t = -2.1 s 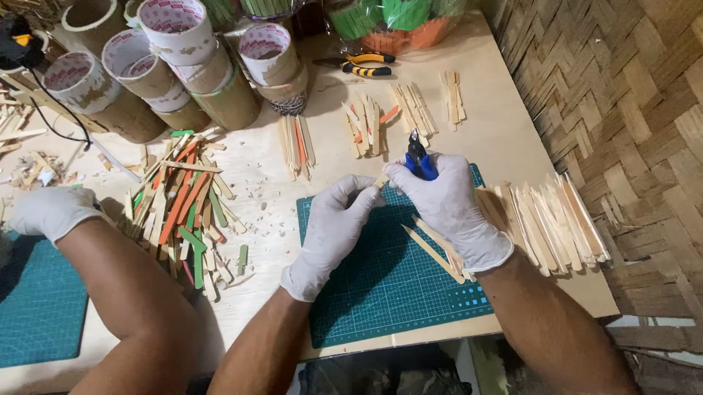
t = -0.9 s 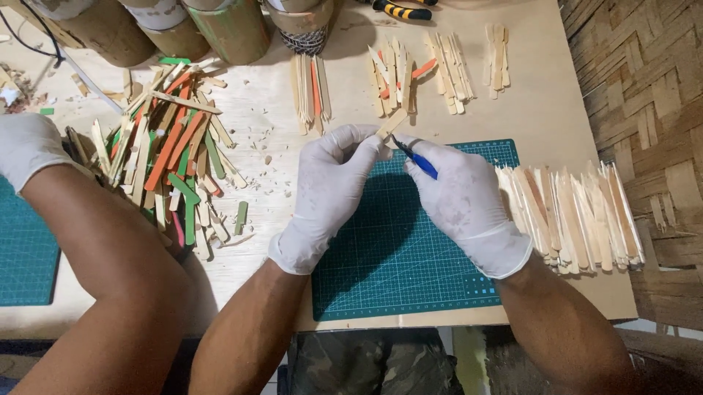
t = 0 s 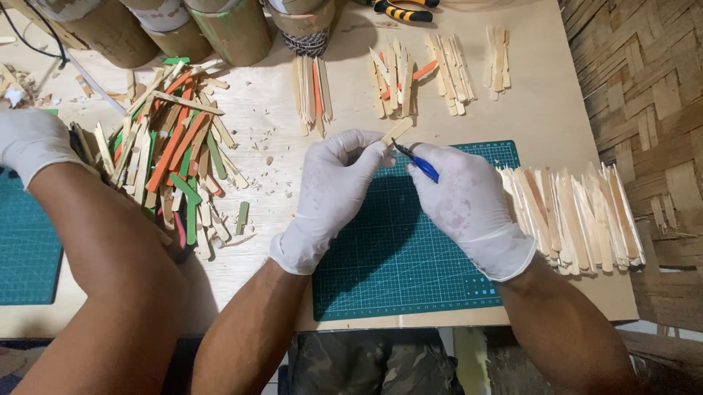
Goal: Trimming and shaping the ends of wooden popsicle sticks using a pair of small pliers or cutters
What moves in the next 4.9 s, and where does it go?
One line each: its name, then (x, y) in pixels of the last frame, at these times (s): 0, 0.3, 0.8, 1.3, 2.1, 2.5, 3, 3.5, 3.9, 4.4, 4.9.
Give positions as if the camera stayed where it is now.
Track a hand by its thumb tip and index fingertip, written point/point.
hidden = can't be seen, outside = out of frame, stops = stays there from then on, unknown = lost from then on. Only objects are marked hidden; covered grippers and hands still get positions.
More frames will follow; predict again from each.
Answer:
plain wooden popsicle stick: (390, 136) (389, 136) (389, 136) (386, 135) (380, 138) (380, 136) (390, 149) stops
left hand: (389, 146)/(395, 145) (389, 146)/(397, 142) (388, 147)/(395, 146) (383, 148)/(392, 145) (379, 147)/(386, 140) (381, 148)/(389, 133) (383, 160)/(391, 148) stops
right hand: (412, 165)/(410, 150) (412, 165)/(409, 151) (413, 163)/(408, 154) (408, 162)/(409, 156) (403, 159)/(406, 154) (419, 163)/(433, 165) (423, 165)/(416, 150) (423, 169)/(421, 158) (413, 159)/(417, 154) (427, 165)/(417, 151) (422, 167)/(419, 152)

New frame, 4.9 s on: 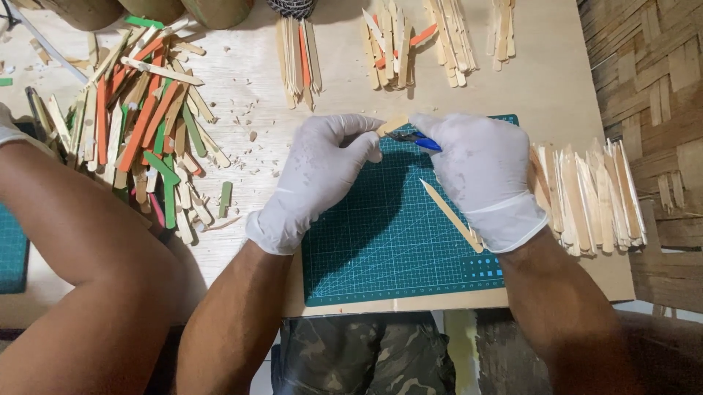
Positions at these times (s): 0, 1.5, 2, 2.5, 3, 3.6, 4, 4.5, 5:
blue-handled flush cutters: (422, 140) (423, 143) (420, 142) (420, 134) (472, 100) (445, 120) (495, 91) (472, 106) (472, 106)
plain wooden popsicle stick: (387, 128) (388, 132) (389, 129) (384, 120) (396, 114) (404, 141) (393, 95) (370, 115) (369, 96)
left hand: (375, 139)/(383, 128) (380, 143)/(385, 129) (381, 142)/(386, 129) (376, 135)/(385, 118) (384, 132)/(393, 118) (398, 150)/(403, 138) (384, 130)/(372, 102) (427, 129)/(413, 120) (400, 116)/(400, 112)
right hand: (419, 144)/(416, 127) (434, 144)/(434, 152) (430, 136)/(436, 148) (423, 120)/(432, 129) (417, 108)/(427, 101) (420, 134)/(431, 150) (437, 99)/(447, 108) (410, 114)/(425, 117) (406, 104)/(421, 111)

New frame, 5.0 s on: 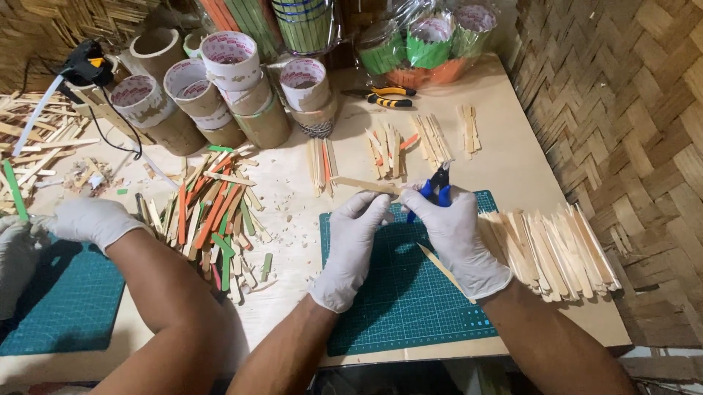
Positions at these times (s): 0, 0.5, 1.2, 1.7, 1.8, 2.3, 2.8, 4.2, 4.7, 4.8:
blue-handled flush cutters: (438, 187) (422, 190) (448, 174) (453, 173) (452, 173) (459, 173) (464, 173) (476, 171) (494, 169) (491, 169)
plain wooden popsicle stick: (367, 185) (356, 184) (412, 202) (413, 198) (413, 198) (415, 199) (410, 196) (410, 199) (425, 184) (421, 185)
left hand: (389, 196)/(390, 194) (373, 181)/(379, 188) (399, 219)/(411, 215) (410, 219)/(410, 220) (409, 221)/(411, 224) (410, 219)/(404, 196) (407, 212)/(401, 203) (412, 220)/(403, 203) (403, 211)/(395, 200) (404, 211)/(395, 199)
right hand: (393, 189)/(404, 193) (396, 193)/(395, 196) (410, 184)/(421, 187) (412, 181)/(424, 186) (411, 181)/(423, 186) (416, 175)/(427, 180) (424, 168)/(433, 176) (427, 176)/(436, 175) (447, 163)/(461, 167) (443, 164)/(459, 169)

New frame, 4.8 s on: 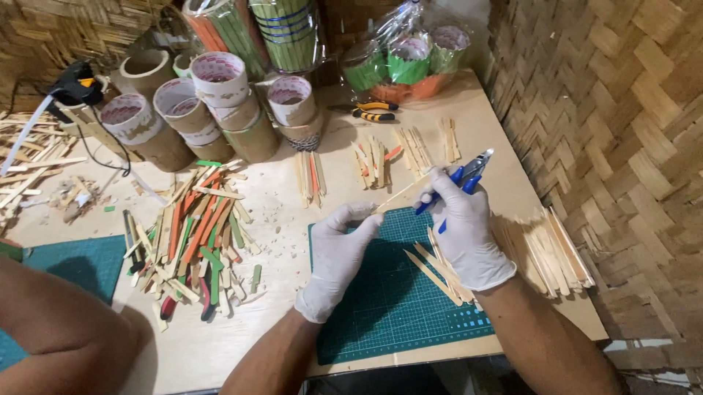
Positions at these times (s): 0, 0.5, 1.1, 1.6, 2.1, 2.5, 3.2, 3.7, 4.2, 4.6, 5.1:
blue-handled flush cutters: (466, 176) (463, 176) (448, 183) (396, 203) (383, 226) (383, 228) (382, 229) stops
plain wooden popsicle stick: (402, 192) (400, 200) (397, 201) (371, 185) (368, 188) (373, 192) (377, 196) (373, 194) (370, 195) (368, 195) (365, 192)
left hand: (387, 218)/(378, 207) (384, 222)/(380, 208) (381, 216)/(386, 216) (355, 201)/(360, 203) (355, 204)/(360, 209) (359, 209)/(364, 213) (361, 217)/(366, 219) (361, 215)/(364, 218) (361, 215)/(366, 216) (358, 215)/(362, 218) (353, 213)/(358, 216)
right hand: (422, 172)/(436, 176) (418, 178)/(429, 181) (405, 189)/(412, 187) (379, 204)/(373, 212) (373, 231)/(377, 231) (376, 234)/(379, 228) (375, 231)/(380, 235) (375, 232)/(381, 231) (376, 232)/(382, 229) (379, 230)/(381, 229) (375, 229)/(376, 223)

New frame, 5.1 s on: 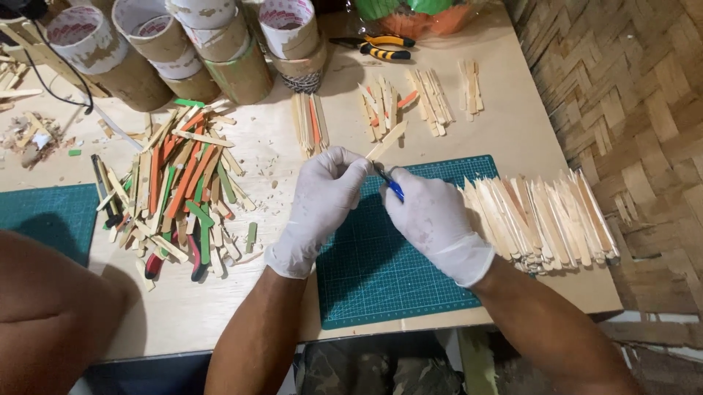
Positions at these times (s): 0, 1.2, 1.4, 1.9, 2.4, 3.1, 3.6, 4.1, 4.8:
blue-handled flush cutters: (392, 185) (407, 193) (408, 194) (410, 191) (406, 188) (412, 177) (429, 138) (426, 126) (413, 142)
plain wooden popsicle stick: (384, 144) (390, 176) (391, 176) (392, 176) (390, 174) (379, 145) (382, 138) (390, 137) (380, 170)
left hand: (370, 167)/(375, 172) (371, 190)/(372, 194) (373, 191)/(372, 196) (373, 191)/(373, 198) (373, 192)/(374, 196) (362, 162)/(365, 167) (372, 149)/(378, 156) (384, 163)/(388, 161) (389, 175)/(394, 169)
right hand: (391, 186)/(391, 179) (401, 197)/(403, 181) (402, 198)/(402, 184) (401, 197)/(407, 184) (400, 189)/(419, 187) (415, 179)/(415, 170) (379, 144)/(390, 140) (389, 128)/(398, 134) (382, 152)/(390, 152)

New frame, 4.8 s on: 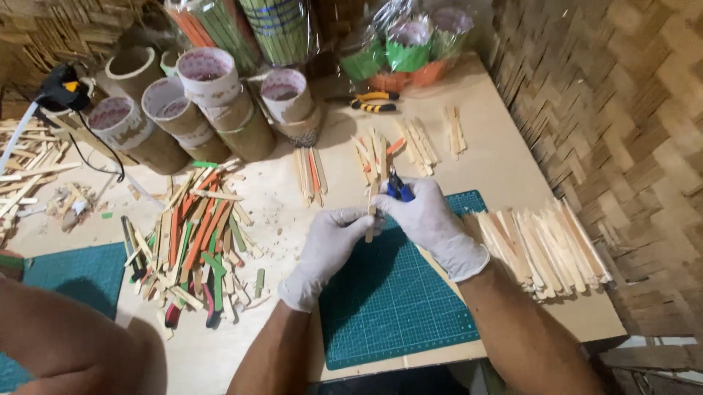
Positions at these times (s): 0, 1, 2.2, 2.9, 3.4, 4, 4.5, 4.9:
blue-handled flush cutters: (398, 188) (397, 190) (400, 187) (394, 188) (387, 192) (387, 195) (384, 196) (390, 192)
plain wooden popsicle stick: (371, 214) (376, 211) (358, 187) (349, 180) (354, 181) (353, 180) (347, 185) (345, 192)
left hand: (379, 218)/(384, 212) (388, 229)/(380, 211) (366, 211)/(370, 201) (358, 203)/(355, 186) (361, 208)/(363, 187) (362, 209)/(365, 188) (356, 200)/(360, 190) (347, 197)/(351, 185)
right hand: (371, 198)/(378, 197) (373, 199)/(375, 193) (369, 200)/(372, 190) (367, 203)/(375, 198) (360, 207)/(366, 203) (361, 210)/(365, 204) (359, 213)/(362, 204) (361, 208)/(365, 199)

